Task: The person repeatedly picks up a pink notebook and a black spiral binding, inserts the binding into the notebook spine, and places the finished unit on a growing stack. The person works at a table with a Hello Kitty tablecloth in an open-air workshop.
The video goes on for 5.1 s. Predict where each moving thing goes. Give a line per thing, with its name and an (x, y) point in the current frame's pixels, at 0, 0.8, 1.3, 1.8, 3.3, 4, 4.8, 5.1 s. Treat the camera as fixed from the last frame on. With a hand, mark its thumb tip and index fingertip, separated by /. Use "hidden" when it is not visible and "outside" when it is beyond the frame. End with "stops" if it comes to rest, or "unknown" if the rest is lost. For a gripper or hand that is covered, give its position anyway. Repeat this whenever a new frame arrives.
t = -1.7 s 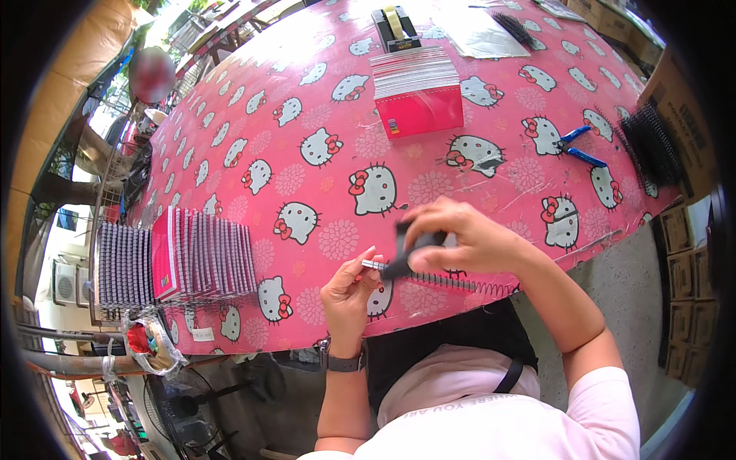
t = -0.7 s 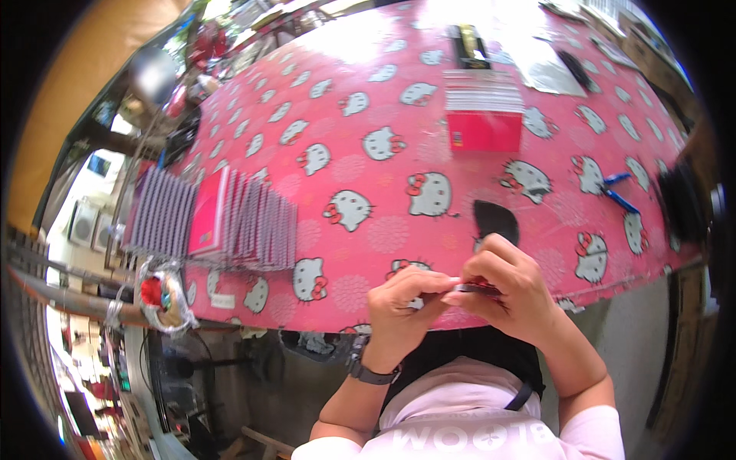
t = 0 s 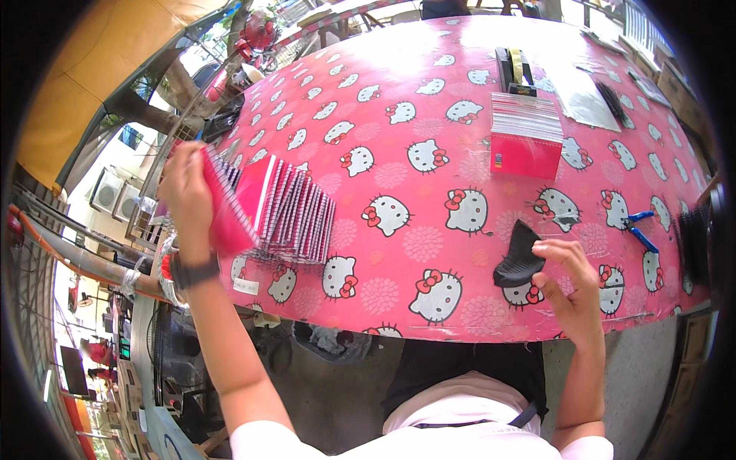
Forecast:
black rubber pad: (520, 256) (520, 256) (520, 256) (520, 256) (520, 256) (520, 256) (518, 259) (538, 283)
pink notebook: (223, 209) (249, 198) stops
pink notebook: (526, 156) (519, 147) (467, 298) (470, 292) (484, 290) (476, 304) (474, 295) (471, 300)
black spiral coil: (229, 195) (268, 195) stops
black spiral coil: hidden hidden hidden hidden (551, 285) (543, 310) (540, 322) (537, 324)
left hand: (207, 154)/(213, 148) (462, 243)/(462, 216) (459, 303)/(482, 289) (468, 300)/(486, 284) (490, 291)/(498, 275) (515, 309)/(519, 290) (519, 323)/(515, 306) (487, 313)/(485, 301)
right hand: (535, 279)/(543, 249) (538, 140)/(542, 131) (568, 262)/(571, 248) (663, 205)/(665, 197) (539, 298)/(534, 279) (529, 302)/(521, 266) (513, 291)/(514, 242) (543, 315)/(522, 283)

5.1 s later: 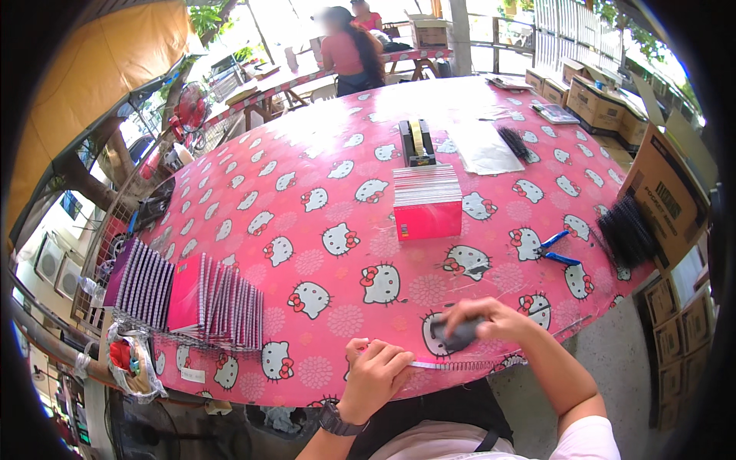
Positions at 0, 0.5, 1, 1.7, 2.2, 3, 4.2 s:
black rubber pad: (455, 332) (453, 343) (442, 349) (422, 334) (412, 327) (450, 292) (450, 292)
pink notebook: (399, 361) (400, 361) (398, 358) (404, 355) (406, 344) (421, 328) (394, 355)
black spiral coil: (468, 366) (458, 368) (455, 361) (433, 361) (425, 348) (424, 316) (385, 337)
left hand: (417, 369)/(412, 359) (418, 367)/(414, 359) (420, 365)/(408, 333) (381, 357)/(371, 338) (369, 345)/(367, 319) (402, 325)/(397, 310) (395, 327)/(383, 323)
right hand: (465, 358)/(443, 335) (455, 360)/(445, 339) (445, 363)/(435, 341) (421, 349)/(417, 327) (409, 334)/(408, 326) (415, 325)/(413, 308) (407, 334)/(406, 314)

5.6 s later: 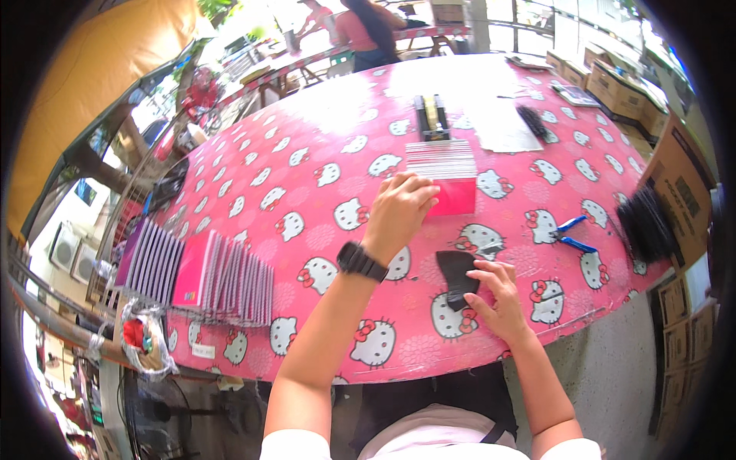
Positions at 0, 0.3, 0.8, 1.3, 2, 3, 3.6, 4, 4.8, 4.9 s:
pink notebook: (445, 198) (442, 193) (391, 313) (398, 325) (398, 326) (401, 325) (400, 327) (401, 335) (401, 346) (402, 345)
black spiral coil: hidden hidden hidden hidden hidden (480, 301) (477, 312) (465, 322) (476, 354) (476, 352)
bundle of black spiral coils: (647, 225) (647, 225) (647, 225) (645, 224) (637, 226) stops
left hand: (429, 201)/(431, 190) (441, 178)/(443, 168) (383, 304)/(388, 293) (393, 327)/(404, 317) (397, 330)/(406, 322) (404, 329)/(424, 310) (403, 331)/(423, 313) (430, 331)/(434, 311) (449, 351)/(439, 344) (449, 349)/(439, 339)
right hand: (465, 298)/(469, 275) (471, 291)/(476, 273) (610, 233)/(614, 225) (611, 231)/(630, 203) (595, 235)/(601, 222) (462, 311)/(451, 296) (462, 313)/(450, 307) (458, 323)/(439, 296) (454, 311)/(446, 269) (452, 315)/(448, 275)

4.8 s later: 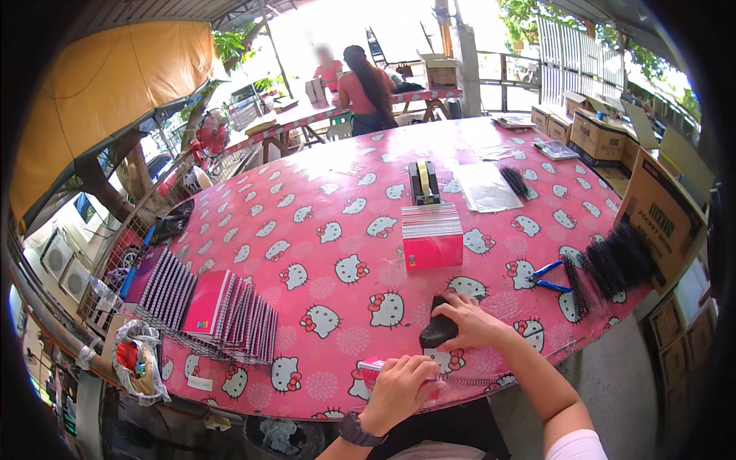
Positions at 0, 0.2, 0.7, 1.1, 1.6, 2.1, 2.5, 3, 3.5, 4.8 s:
black rubber pad: (439, 324) (443, 326) (458, 358) (448, 353) (443, 349) (433, 343) (417, 347) (411, 344) (435, 300) (435, 300)
pink notebook: (398, 378) (398, 376) (402, 370) (405, 369) (397, 358) (399, 357) (399, 361) (403, 360) (405, 358) (398, 348)
black spiral coil: (467, 381) (467, 378) (468, 375) (454, 376) (450, 366) (440, 364) (425, 372) (421, 364) (411, 355) (405, 344)
left hand: (442, 379)/(433, 373) (442, 377)/(433, 369) (419, 380)/(414, 371) (421, 379)/(417, 368) (407, 370)/(401, 345) (389, 361)/(383, 348) (385, 364)/(383, 351) (382, 366)/(377, 335) (384, 361)/(383, 347) (398, 352)/(397, 346)
right hand: (446, 348)/(438, 311) (444, 351)/(440, 316) (470, 377)/(449, 363) (462, 370)/(446, 360) (454, 362)/(440, 349) (439, 357)/(429, 346) (430, 364)/(421, 351) (417, 358)/(410, 347) (424, 345)/(426, 316) (399, 355)/(409, 340)

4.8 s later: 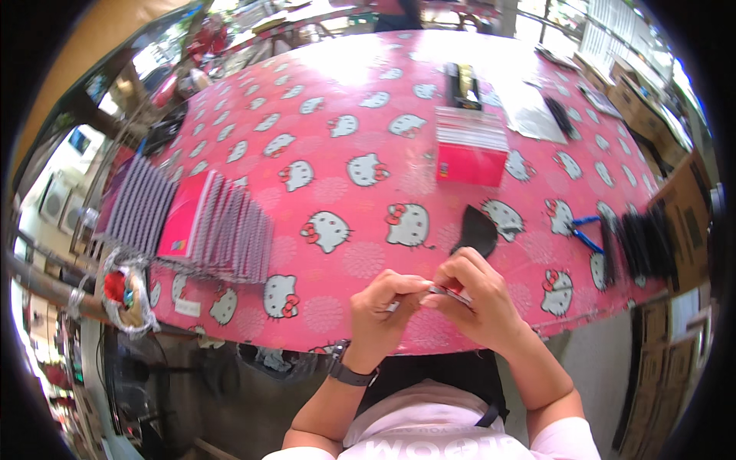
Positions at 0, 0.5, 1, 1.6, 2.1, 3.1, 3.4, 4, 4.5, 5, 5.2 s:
pink notebook: (435, 297) (403, 303) (181, 215) (185, 214) (186, 213) (180, 212) stops
pink notebook: (470, 166) (470, 166) (470, 166) (470, 166) (470, 166) (471, 157) (443, 240) (429, 272) (425, 287) stops
black spiral coil: (443, 291) (420, 286) (202, 215) stops
black spiral coil: hidden hidden hidden hidden hidden hidden hidden (633, 237) (515, 283) (512, 285) (508, 290)
left hand: (422, 292)/(423, 285) (386, 275)/(379, 253) (212, 164)/(214, 165) (234, 200)/(222, 171) (232, 194)/(226, 175) (474, 143)/(475, 137) (450, 234)/(455, 227) (440, 278)/(456, 267) (440, 295)/(458, 282) (441, 300)/(459, 288) (441, 299)/(458, 289)
right hand: (427, 298)/(442, 281) (439, 287)/(445, 248) (474, 296)/(484, 253) (494, 293)/(493, 269) (493, 290)/(490, 276) (564, 248)/(580, 227) (599, 251)/(610, 245) (621, 228)/(625, 213) (503, 289)/(495, 276) (500, 293)/(495, 282) (498, 292)/(493, 284)

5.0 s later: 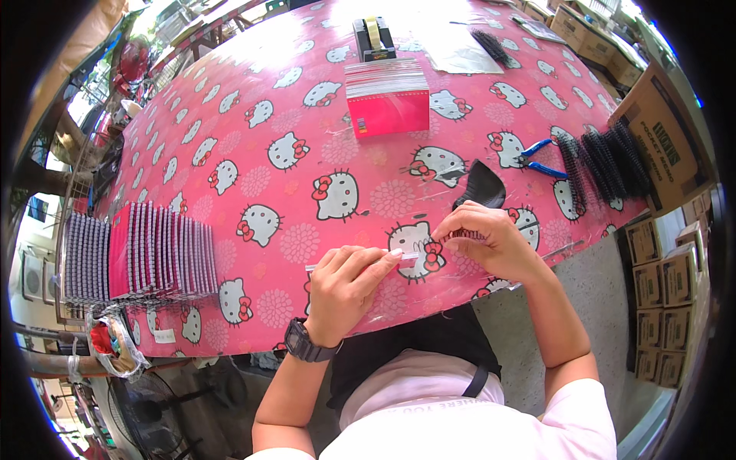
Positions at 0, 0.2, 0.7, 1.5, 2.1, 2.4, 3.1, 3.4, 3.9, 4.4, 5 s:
black rubber pad: (482, 187) (482, 187) (482, 187) (444, 258) (430, 248) (420, 266) (386, 245) (378, 247) (377, 223) stops
pink notebook: (366, 263) (365, 263) (367, 272) (372, 280) (368, 280) (361, 280) (364, 264) (361, 268) (379, 266) (383, 276) (367, 296)
black spiral coil: (460, 236) (457, 241) (450, 254) (457, 279) (445, 283) (437, 282) (400, 269) (398, 277) (384, 254) (392, 262) (363, 280)
left hand: (383, 269)/(397, 252) (383, 268)/(397, 254) (408, 273)/(408, 249) (395, 286)/(384, 277) (395, 287)/(384, 243) (376, 284)/(360, 255) (340, 272)/(333, 253) (340, 266)/(335, 246) (350, 262)/(348, 248) (366, 270)/(361, 257) (376, 281)/(363, 269)
right hand: (448, 247)/(438, 236) (447, 246)/(438, 238) (440, 255)/(418, 225) (459, 267)/(431, 245) (437, 276)/(418, 252) (424, 287)/(405, 256) (390, 268)/(373, 241) (376, 258)/(370, 232) (376, 267)/(366, 237) (382, 273)/(372, 248) (367, 291)/(377, 266)

